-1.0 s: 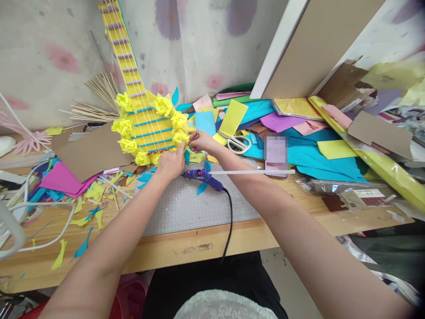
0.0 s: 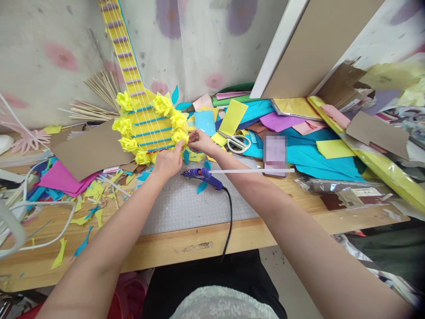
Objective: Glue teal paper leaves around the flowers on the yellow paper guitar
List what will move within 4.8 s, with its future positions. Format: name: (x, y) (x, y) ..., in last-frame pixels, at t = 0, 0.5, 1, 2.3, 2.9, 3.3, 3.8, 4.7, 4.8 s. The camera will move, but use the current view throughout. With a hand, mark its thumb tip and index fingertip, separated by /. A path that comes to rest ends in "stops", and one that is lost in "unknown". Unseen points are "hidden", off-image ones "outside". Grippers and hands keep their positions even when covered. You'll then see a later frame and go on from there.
left hand: (179, 156)/(180, 141) (181, 156)/(180, 141) (180, 156)/(181, 140) (179, 154)/(178, 137) (180, 154)/(179, 137) (160, 149)/(159, 130) (126, 153)/(117, 139) (188, 153)/(186, 136) (188, 153)/(187, 136)

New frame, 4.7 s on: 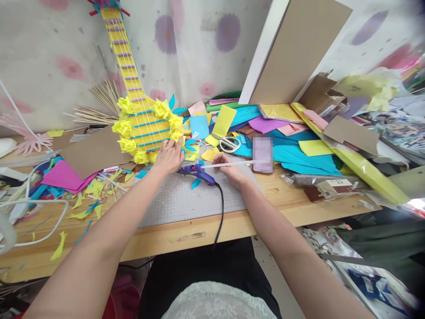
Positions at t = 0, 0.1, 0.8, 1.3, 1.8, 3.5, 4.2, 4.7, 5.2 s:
purple hot glue gun: (198, 172) (198, 172) (195, 169) (208, 161) (206, 163) (209, 160) (210, 160) (208, 160) (205, 159)
teal paper leaf sprig: (151, 174) (151, 174) (151, 174) (151, 174) (151, 174) (151, 174) (157, 176) (155, 176) (167, 167)
left hand: (183, 152)/(182, 137) (184, 152)/(183, 137) (140, 161)/(139, 157) (139, 171)/(137, 168) (148, 179)/(144, 169) (146, 163)/(137, 155) (156, 186)/(164, 179) (154, 182)/(158, 171) (168, 169)/(153, 158)
right hand: (219, 169)/(216, 162) (219, 170)/(215, 162) (194, 179)/(196, 175) (203, 170)/(206, 167) (203, 172)/(205, 169) (205, 169)/(207, 166) (205, 169)/(208, 167) (205, 169)/(207, 168) (198, 166)/(199, 165)

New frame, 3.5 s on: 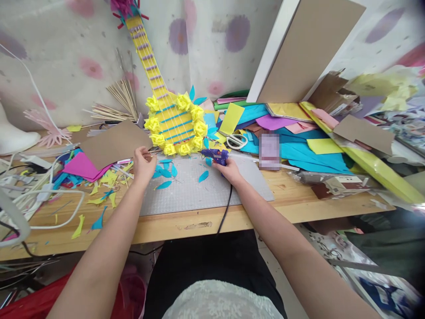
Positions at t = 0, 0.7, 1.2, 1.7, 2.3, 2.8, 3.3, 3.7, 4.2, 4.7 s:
purple hot glue gun: (216, 155) (217, 155) (216, 155) (213, 153) (206, 160) stops
teal paper leaf sprig: (167, 166) (168, 167) (166, 167) (177, 160) stops
left hand: (157, 156)/(149, 148) (165, 178)/(173, 172) (164, 174)/(168, 164) (177, 162)/(163, 151) (177, 164)/(167, 160) stops
right hand: (212, 164)/(214, 161) (213, 163)/(215, 163) (213, 164)/(214, 163) (206, 160)/(206, 159) (201, 167)/(202, 163) stops

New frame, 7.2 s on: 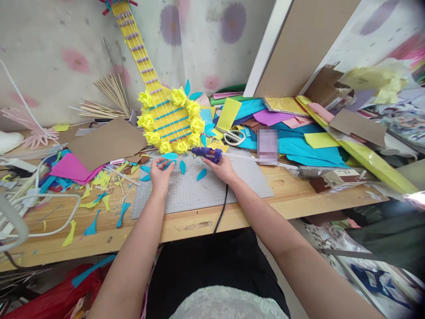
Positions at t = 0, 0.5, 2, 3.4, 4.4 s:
purple hot glue gun: (209, 153) (206, 155) (225, 154) (229, 155) (229, 155)
teal paper leaf sprig: (173, 160) (173, 160) (128, 150) (133, 146) (136, 133)
left hand: (175, 162)/(164, 160) (176, 162)/(164, 159) (129, 152)/(123, 151) (132, 150)/(126, 146) (138, 133)/(132, 130)
right hand: (202, 159)/(203, 157) (200, 162)/(200, 159) (220, 160)/(222, 158) (194, 173)/(199, 173) (198, 104)/(204, 102)

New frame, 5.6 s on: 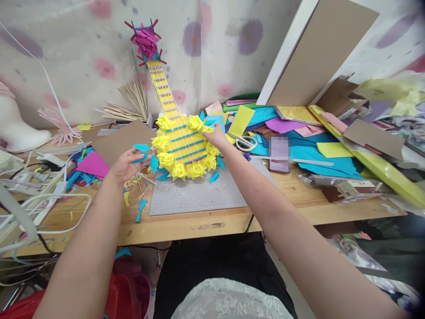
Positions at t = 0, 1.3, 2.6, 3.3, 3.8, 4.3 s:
teal paper leaf sprig: (145, 154) (112, 156) (141, 157) (146, 155) (150, 153) (152, 154)
left hand: (146, 155)/(147, 148) (111, 158)/(106, 156) (141, 157)/(139, 151) (147, 155)/(142, 148) (151, 154)/(145, 146) (153, 154)/(149, 148)
right hand: (202, 132)/(211, 123) (154, 166)/(154, 158) (161, 169)/(159, 170) stops

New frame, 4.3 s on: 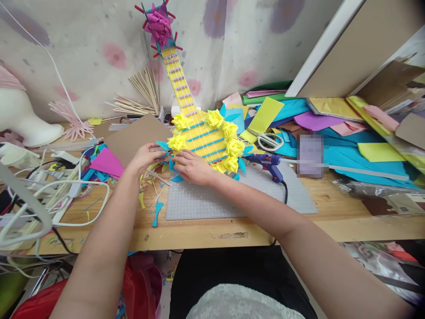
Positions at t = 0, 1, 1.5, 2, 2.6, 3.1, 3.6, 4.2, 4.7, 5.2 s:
left hand: (168, 153)/(163, 146) (171, 155)/(167, 149) (176, 155)/(169, 149) (177, 156)/(170, 151) (179, 157)/(172, 150) (178, 156)/(171, 150) (177, 152)/(168, 149) (179, 153)/(172, 149) (179, 152)/(172, 148) (181, 154)/(173, 152)
right hand: (178, 171)/(176, 171) (186, 164)/(180, 161) (184, 165)/(180, 161) (196, 163)/(188, 159) (205, 164)/(198, 160) (182, 171)/(177, 161) (174, 176)/(175, 159) stops

